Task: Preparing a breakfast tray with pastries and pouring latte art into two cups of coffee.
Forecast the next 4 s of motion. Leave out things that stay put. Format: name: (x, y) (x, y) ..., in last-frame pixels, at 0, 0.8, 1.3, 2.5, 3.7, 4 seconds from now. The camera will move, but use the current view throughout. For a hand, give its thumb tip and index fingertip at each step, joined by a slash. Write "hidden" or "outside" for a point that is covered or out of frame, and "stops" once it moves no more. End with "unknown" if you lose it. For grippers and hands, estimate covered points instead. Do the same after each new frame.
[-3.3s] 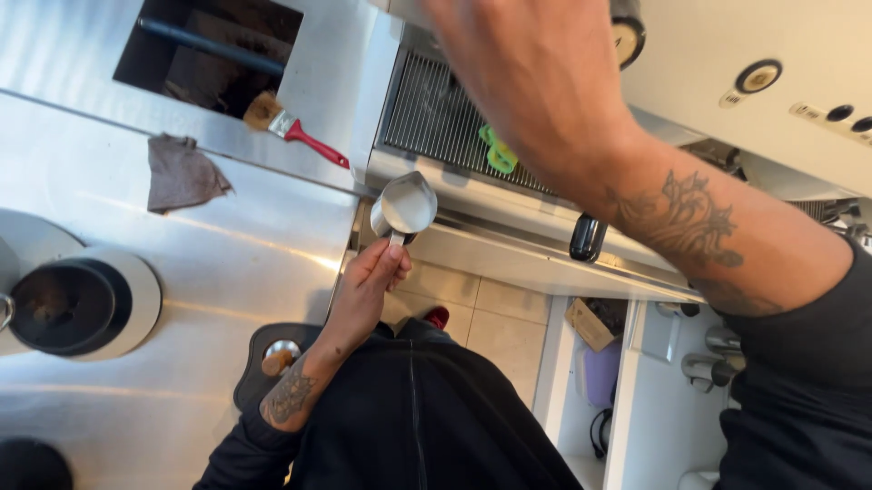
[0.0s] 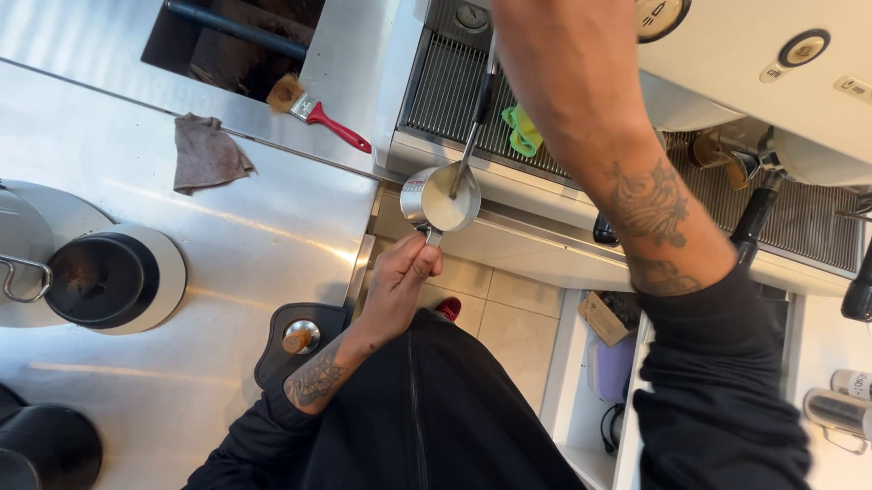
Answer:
right hand: (538, 0)/(518, 3) (486, 167)/(446, 183) (484, 168)/(449, 177) (475, 171)/(447, 176) (482, 167)/(452, 173) (483, 167)/(452, 175)

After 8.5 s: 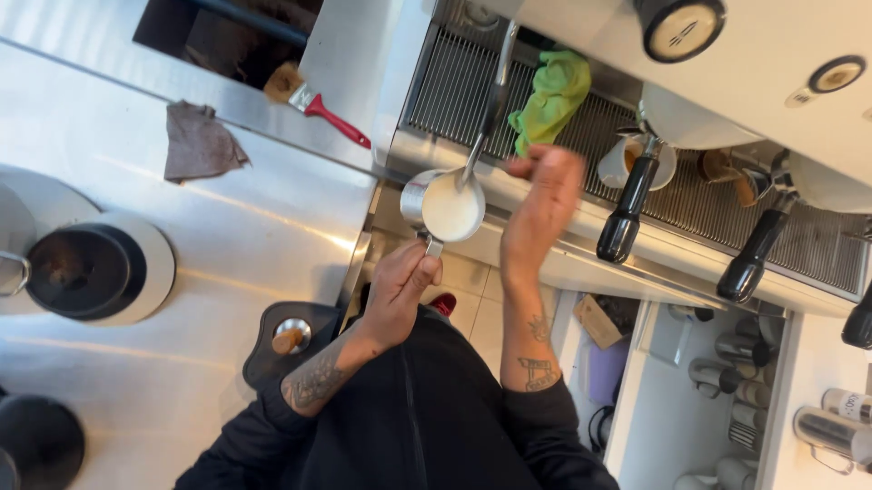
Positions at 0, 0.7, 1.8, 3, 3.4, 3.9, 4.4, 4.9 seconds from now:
steel milk pitcher: (444, 204) (450, 203) (343, 203) (471, 269) (559, 326) (610, 348) (676, 317) (673, 322)
green cleaning cloth: (550, 99) (550, 99) (452, 201) (468, 45) stops
metal steam wand: (493, 106) (493, 106) (511, 102) hidden hidden hidden (641, 34) (641, 34)
left hand: (435, 258)/(432, 273) (438, 255)/(435, 274) (331, 243)/(341, 268) (450, 325)/(448, 347) (535, 354)/(543, 295) (592, 386)/(647, 310) (639, 342)/(679, 273) (616, 215)/(600, 192)
right hand: (552, 155)/(525, 151) (462, 180)/(427, 183) (490, 171)/(456, 179) (509, 229)/(447, 233) (592, 283)/(526, 286) (602, 303)/(568, 294) (678, 357)/(661, 350) (693, 366)/(658, 385)

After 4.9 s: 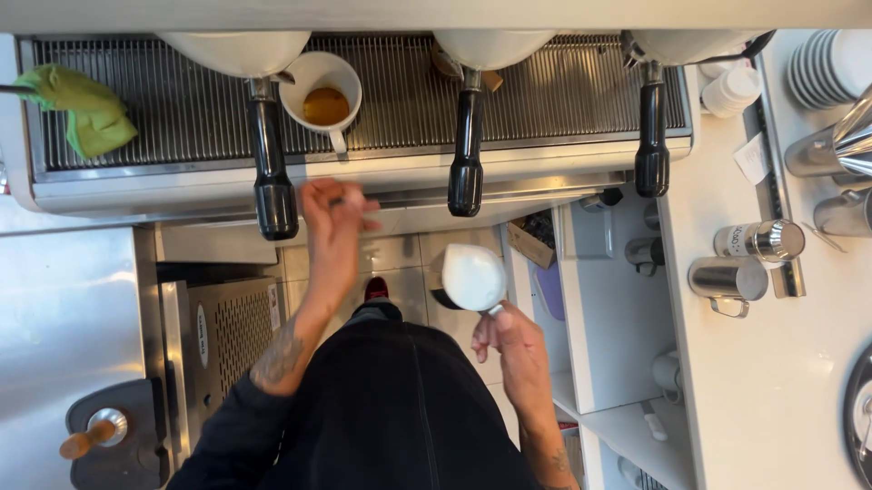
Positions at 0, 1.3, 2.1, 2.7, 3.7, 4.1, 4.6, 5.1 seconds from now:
steel milk pitcher: (469, 278) (713, 352) (804, 378) (804, 378) (736, 357) (748, 370) (764, 397) (759, 381)
white coffee cup: (322, 93) (453, 290) (712, 379) (746, 407) (776, 409) (787, 417) (811, 438) (817, 447)
left hand: (358, 197)/(341, 178) (403, 327)/(411, 334) (612, 386)/(609, 395) (636, 408)/(624, 414) (666, 411)/(647, 423) (674, 416)/(654, 426) (698, 424)/(674, 435) (701, 427)/(676, 439)
right hand: (510, 314)/(496, 345) (727, 392)/(699, 404) (698, 403)/(762, 356) (665, 425)/(725, 350) (719, 372)/(700, 372) (730, 386)/(710, 384) (739, 413)/(719, 408) (733, 393)/(711, 393)

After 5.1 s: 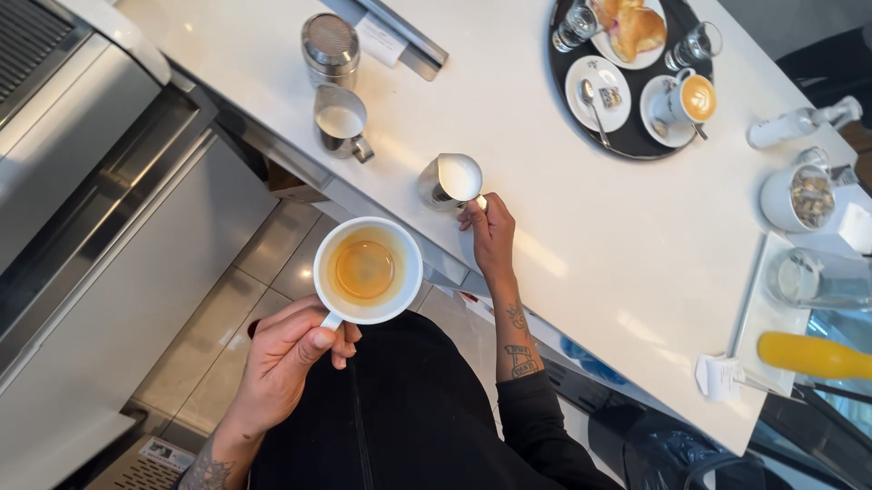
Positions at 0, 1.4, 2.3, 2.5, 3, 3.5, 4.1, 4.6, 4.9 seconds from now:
steel milk pitcher: (452, 182) (455, 219) (480, 230) (474, 239) (489, 229) (495, 258) (481, 278) (491, 251) (487, 291)
white coffee cup: (368, 271) (359, 243) (359, 248) (358, 247) (361, 253) (360, 251) (364, 252) stops
left hand: (326, 330)/(342, 350) (368, 325)/(362, 306) (372, 332)/(365, 308) (373, 333)/(367, 308) (376, 338)/(372, 313) (375, 338)/(371, 312) (378, 340)/(374, 313) (380, 345)/(374, 318) (376, 350)/(369, 320)
right hand: (470, 201)/(468, 213) (516, 237)/(538, 220) (561, 261)/(590, 226) (553, 263)/(582, 235) (572, 260)/(596, 233) (590, 289)/(611, 259) (585, 308)/(596, 277) (577, 272)/(590, 241) (603, 304)/(601, 269)

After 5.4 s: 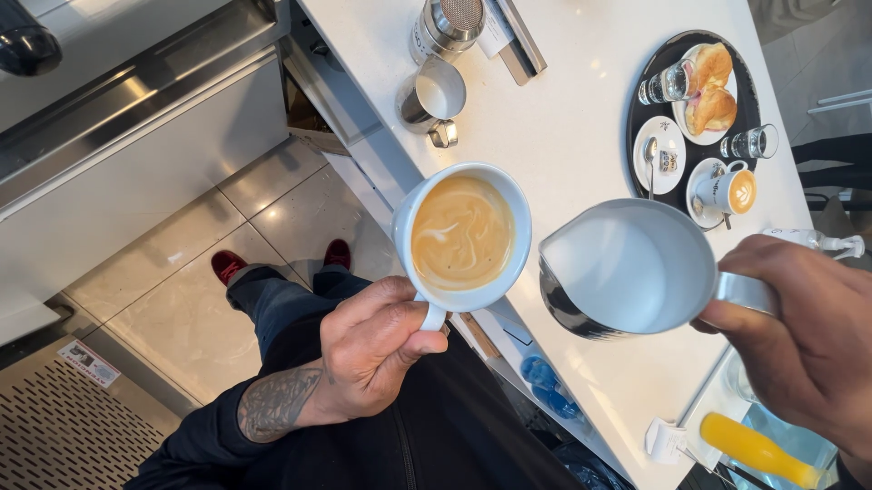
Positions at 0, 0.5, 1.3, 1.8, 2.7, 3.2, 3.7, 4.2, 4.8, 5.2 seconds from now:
steel milk pitcher: (627, 268) (598, 279) (599, 283) (601, 285) hidden hidden hidden (696, 115) (509, 143) (486, 154)
white coffee cup: (465, 237) (462, 237) (462, 242) (465, 243) (473, 246) (481, 251) (489, 256) (490, 251) (505, 237) (581, 248)
left hand: (443, 344)/(441, 309) (445, 346)/(441, 310) (447, 348)/(442, 313) (450, 351)/(443, 315) (451, 350)/(450, 315) (458, 350)/(457, 320) (460, 352)/(463, 324) (451, 346)/(455, 336) (445, 310)/(451, 311) (531, 294)/(523, 306)
right hand: (707, 308)/(714, 288) (662, 324)/(685, 299) (669, 332)/(676, 300) (678, 335)/(683, 305) unknown

